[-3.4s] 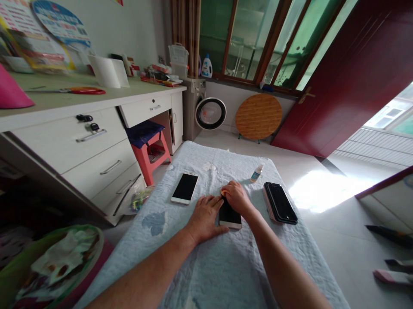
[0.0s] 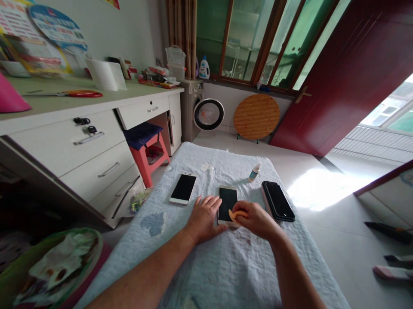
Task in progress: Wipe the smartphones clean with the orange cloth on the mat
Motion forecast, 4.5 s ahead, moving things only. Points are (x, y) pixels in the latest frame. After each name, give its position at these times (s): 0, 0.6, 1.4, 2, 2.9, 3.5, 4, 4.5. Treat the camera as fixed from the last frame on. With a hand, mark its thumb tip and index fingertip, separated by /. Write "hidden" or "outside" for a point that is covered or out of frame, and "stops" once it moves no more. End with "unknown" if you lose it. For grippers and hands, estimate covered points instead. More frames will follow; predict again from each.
orange cloth: (236, 215) (233, 195) (233, 193) (219, 188) (221, 189) (222, 189) (227, 197) (232, 206)
left hand: (229, 228)/(223, 201) (227, 229)/(224, 202) (227, 229)/(224, 202) (229, 229)/(224, 201) (224, 226)/(217, 190) (228, 228)/(225, 204) (223, 224)/(221, 193) (230, 229)/(228, 204)
right hand: (240, 220)/(235, 220) (237, 196)/(232, 195) (238, 196)/(231, 196) (222, 187)/(217, 190) (220, 210)/(219, 214) (224, 189)/(221, 192) (220, 218)/(219, 222) (236, 207)/(230, 210)

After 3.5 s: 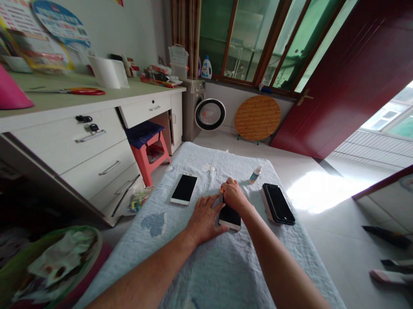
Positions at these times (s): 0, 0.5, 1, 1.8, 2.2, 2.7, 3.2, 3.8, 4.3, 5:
orange cloth: (223, 191) (227, 198) (232, 208) (240, 226) (227, 227) (231, 228) (247, 225) (236, 198) (241, 209) (237, 225)
left hand: (228, 230)/(225, 205) (223, 225)/(221, 194) (229, 231)/(228, 205) (226, 218)/(227, 205) (225, 217)/(227, 206) (224, 218)/(227, 205) (223, 218)/(227, 205) (231, 228)/(228, 205) stops
right hand: (224, 190)/(221, 193) (220, 220)/(219, 223) (236, 209)/(230, 212) (244, 230)/(239, 227) (229, 226)/(227, 227) (232, 226)/(230, 226) (250, 224)/(247, 225) (239, 200)/(235, 203) (243, 209)/(241, 209) (238, 224)/(237, 229)

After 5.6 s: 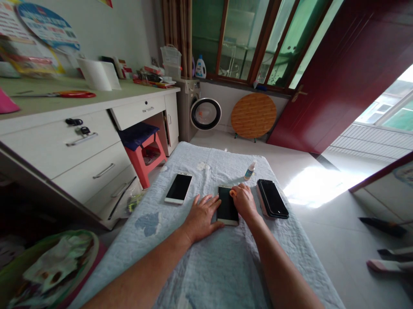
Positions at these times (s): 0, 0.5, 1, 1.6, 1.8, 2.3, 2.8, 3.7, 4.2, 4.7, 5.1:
orange cloth: (232, 192) (217, 183) (234, 186) (237, 213) (239, 224) (230, 228) (232, 228) (230, 187) (216, 187) (218, 189) (219, 191)
left hand: (226, 225)/(223, 202) (225, 226)/(223, 202) (226, 225)/(222, 202) (226, 225)/(222, 203) (225, 225)/(222, 202) (218, 213)/(223, 203) (218, 214)/(223, 203) (225, 223)/(230, 221) (225, 222)/(227, 221) (224, 223)/(224, 226) (223, 224)/(222, 229)
right hand: (233, 192)/(231, 196) (220, 184)/(218, 187) (234, 185)/(233, 189) (238, 213)/(237, 217) (240, 223)/(237, 227) (231, 227)/(228, 227) (233, 227)/(230, 226) (229, 186)/(227, 188) (217, 187)/(214, 189) (217, 213)/(218, 217) (219, 190)/(215, 192)

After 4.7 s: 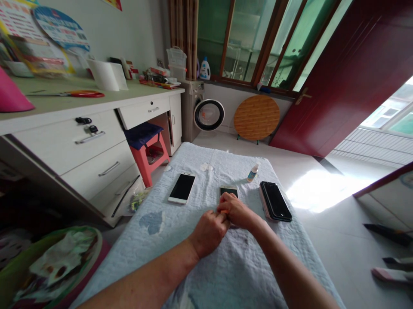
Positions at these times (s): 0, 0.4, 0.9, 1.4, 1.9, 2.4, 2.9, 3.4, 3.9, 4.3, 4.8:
orange cloth: (220, 190) (222, 191) (235, 187) (239, 204) (244, 215) (246, 209) (248, 207) (241, 208) stops
gold-backed smartphone: (230, 205) (230, 205) (230, 205) (230, 205) (230, 205) (230, 205) (230, 203) (227, 201) (226, 201) (221, 195) (223, 203)
left hand: (226, 224)/(226, 227) (226, 225)/(225, 230) (225, 225)/(224, 231) (228, 223)/(225, 229) (227, 223)/(224, 228) (231, 229)/(226, 211) (234, 228)/(223, 216) (229, 223)/(229, 207) (226, 219)/(227, 210) (218, 209)/(220, 199) (219, 213)/(216, 194)
right hand: (220, 214)/(221, 218) (222, 190)/(218, 192) (236, 187)/(233, 190) (241, 203)/(239, 208) (243, 216)/(244, 223) (242, 207)/(241, 212) (243, 204)/(243, 207) (235, 206)/(235, 206) stops

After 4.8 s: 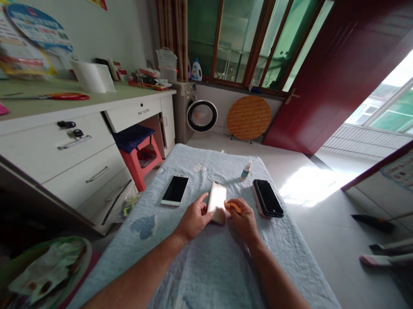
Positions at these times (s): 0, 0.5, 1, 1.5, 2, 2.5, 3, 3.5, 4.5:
orange cloth: (233, 207) (224, 205) (222, 206) (223, 208) (223, 210) (222, 219) (225, 210) (224, 229) (226, 231)
left hand: (213, 213)/(209, 194) (215, 226)/(214, 202) (214, 226)/(210, 199) (219, 230)/(216, 214) (219, 231)/(217, 211) (219, 233)/(217, 211) (217, 227)/(216, 210) (214, 219)/(217, 208) (214, 219)/(217, 207)
right hand: (228, 205)/(227, 206) (224, 206)/(220, 209) (225, 205)/(220, 209) (225, 208)/(221, 209) (225, 212)/(221, 213) (224, 220)/(218, 221) (227, 212)/(223, 213) (224, 232)/(221, 232) (229, 229)/(227, 233)

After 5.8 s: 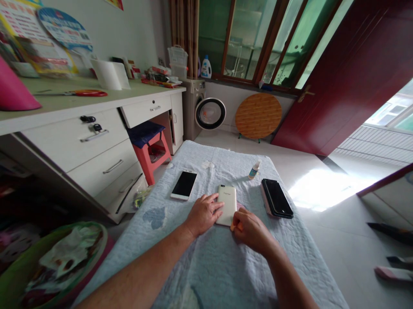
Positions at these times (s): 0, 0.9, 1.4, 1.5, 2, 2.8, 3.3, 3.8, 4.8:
orange cloth: (234, 227) (235, 214) (234, 214) (235, 214) (235, 215) (235, 214) (235, 214) (236, 214) (238, 217)
left hand: (220, 212)/(224, 204) (220, 205)/(219, 194) (222, 202)/(220, 193) (221, 202)/(219, 194) (219, 200)/(216, 200) (222, 204)/(216, 204) (222, 204)/(217, 205) (222, 203)/(219, 199) (222, 213)/(219, 199)
right hand: (236, 227)/(234, 229) (235, 216)/(233, 215) (235, 217)/(232, 215) (235, 217)/(232, 216) (234, 216)/(233, 216) (237, 217)/(234, 215) (237, 217)/(234, 216) (237, 217)/(234, 215) (239, 220)/(236, 220)

